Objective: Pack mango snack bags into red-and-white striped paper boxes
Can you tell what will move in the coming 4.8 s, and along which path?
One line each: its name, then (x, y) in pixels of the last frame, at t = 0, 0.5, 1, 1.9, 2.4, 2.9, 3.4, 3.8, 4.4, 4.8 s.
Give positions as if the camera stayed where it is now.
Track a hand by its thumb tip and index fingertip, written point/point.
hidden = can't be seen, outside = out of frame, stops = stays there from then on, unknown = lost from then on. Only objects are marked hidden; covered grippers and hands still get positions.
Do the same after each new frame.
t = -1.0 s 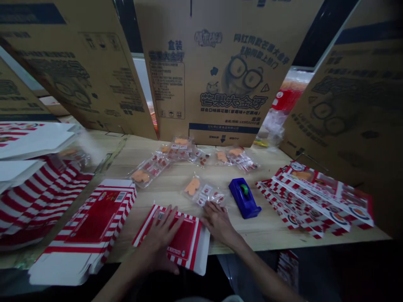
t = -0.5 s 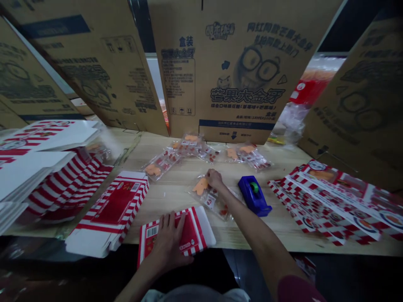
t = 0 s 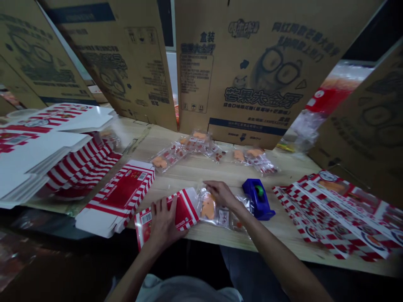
red-and-white striped paper box: (167, 218) (172, 217) (176, 215) (186, 222) (195, 258) (191, 264) (190, 264) (191, 265) (194, 265) (204, 262)
clear mango snack bag: (222, 212) (222, 208) (215, 208) hidden hidden hidden hidden hidden hidden hidden
left hand: (185, 225)/(175, 198) (187, 230)/(182, 198) (189, 236)/(186, 199) (198, 224)/(182, 195) (190, 232)/(190, 222) (186, 225)/(188, 223) (181, 221)/(183, 221) (184, 222)/(184, 224) (189, 224)/(189, 226) (192, 221)/(189, 223)
right hand: (209, 187)/(202, 183) (204, 198)/(197, 192) (217, 189)/(213, 186) (209, 216)/(219, 218) (215, 228)/(212, 229) (210, 227)/(205, 227) (203, 224)/(203, 227) (204, 223)/(207, 228) (209, 230)/(206, 231) (270, 206)/(271, 210)

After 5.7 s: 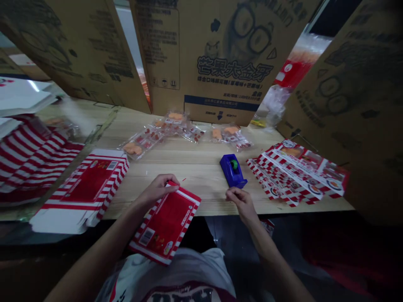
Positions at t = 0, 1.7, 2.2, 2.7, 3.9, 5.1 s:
red-and-white striped paper box: (166, 223) hidden hidden (299, 157) stops
red-and-white striped paper box: (84, 187) (83, 186) (83, 186) (153, 168) (178, 216) (177, 226)
left hand: (180, 188)/(178, 188) (121, 180)/(93, 163) (107, 180)/(81, 165) (157, 197)/(127, 156) (164, 195)/(164, 180) (169, 193)/(170, 192)

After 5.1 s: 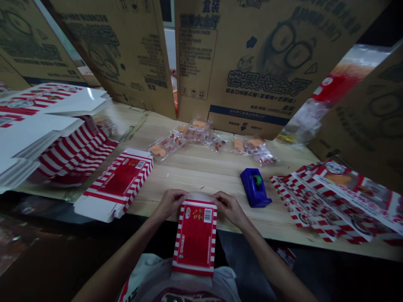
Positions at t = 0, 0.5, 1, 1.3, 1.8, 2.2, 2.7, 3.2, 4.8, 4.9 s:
red-and-white striped paper box: (196, 236) (198, 240) (198, 243) (199, 241) (200, 240) (195, 222) (174, 236) (179, 234) (179, 216) (179, 215)
clear mango snack bag: (166, 146) (166, 146) (166, 146) (166, 146) (166, 146) (166, 146) (166, 146) (166, 146) hidden (180, 172)
left hand: (189, 199)/(190, 198) (189, 202)/(191, 203) (193, 208)/(192, 209) (192, 207)/(195, 206) (196, 206)/(193, 203) (194, 185)/(190, 183) (201, 201)/(200, 202) (202, 206)/(202, 207) (186, 223)/(190, 196) (185, 233)/(188, 197)
right hand: (213, 203)/(211, 202) (212, 208)/(213, 204) (216, 211)/(217, 211) (225, 212)/(224, 203) (267, 195)/(267, 197) (270, 208)/(269, 212) (209, 213)/(214, 218) (205, 218)/(198, 213) unknown

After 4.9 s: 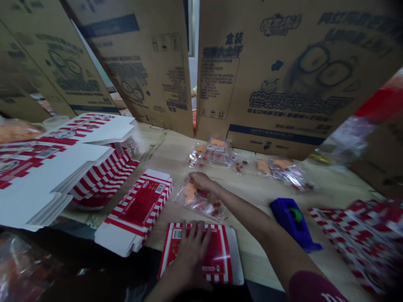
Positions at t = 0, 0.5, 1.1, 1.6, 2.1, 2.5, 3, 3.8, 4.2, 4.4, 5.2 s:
red-and-white striped paper box: (200, 253) (193, 242) (192, 237) (197, 238) (196, 239) (209, 246) (221, 297) outside outside outside outside
clear mango snack bag: (200, 199) (253, 228) (254, 237) (251, 240) hidden hidden hidden hidden hidden hidden hidden
left hand: (208, 279)/(210, 229) (202, 262)/(198, 219) (205, 258)/(203, 216) (210, 269)/(208, 219) (205, 265)/(206, 219) (220, 255)/(201, 214) (212, 267)/(209, 240) (205, 259)/(204, 259) (205, 255)/(203, 256) (206, 252)/(203, 254) (216, 253)/(213, 251)
right hand: (188, 177)/(191, 178) (251, 196)/(246, 190) (227, 224)/(219, 221) (233, 216)/(230, 207) (224, 244)/(225, 225) (236, 251)/(248, 251) (242, 266)/(240, 248) (232, 264)/(230, 265) (230, 258)/(231, 262) (231, 254)/(232, 260) (321, 246)/(317, 242)

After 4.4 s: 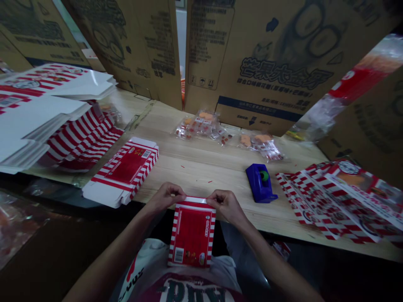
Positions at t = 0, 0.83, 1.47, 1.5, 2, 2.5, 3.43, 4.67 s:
red-and-white striped paper box: (193, 232) (209, 234) (214, 235) (213, 235) (204, 238) (215, 247) hidden hidden
red-and-white striped paper box: (124, 169) (124, 169) (124, 169) (124, 169) (124, 169) (124, 169) (124, 169) (132, 154)
left hand: (187, 198)/(184, 201) (195, 200)/(193, 200) (200, 202)/(198, 202) (200, 202)/(198, 202) (205, 205)/(202, 206) (211, 215)/(212, 214) (195, 199)/(187, 172) (143, 167)/(118, 139)
right hand: (207, 200)/(208, 204) (277, 192)/(275, 191) (276, 203)/(272, 206) (276, 203)/(272, 206) (227, 208)/(231, 211) (217, 225)/(215, 212) unknown

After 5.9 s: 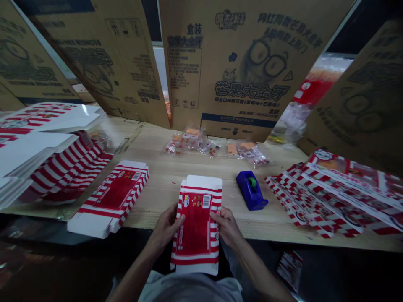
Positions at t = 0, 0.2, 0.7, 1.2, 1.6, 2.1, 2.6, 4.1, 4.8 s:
red-and-white striped paper box: (197, 224) (190, 238) (192, 241) (192, 246) (193, 244) (193, 247) (194, 246) (190, 233) (176, 244)
left hand: (186, 214)/(189, 205) (183, 207)/(180, 191) (181, 205)/(182, 206) (184, 209)/(187, 206) (185, 208)/(189, 203) (182, 212)/(187, 210) (185, 210)/(186, 213) (183, 196)/(180, 192) (203, 206)/(201, 206)
right hand: (210, 214)/(205, 209) (208, 224)/(204, 212) (207, 208)/(205, 204) (207, 213)/(207, 208) (207, 210)/(209, 207) (207, 215)/(206, 216) (207, 214)/(207, 211) (267, 198)/(266, 200) (234, 215)/(236, 222)

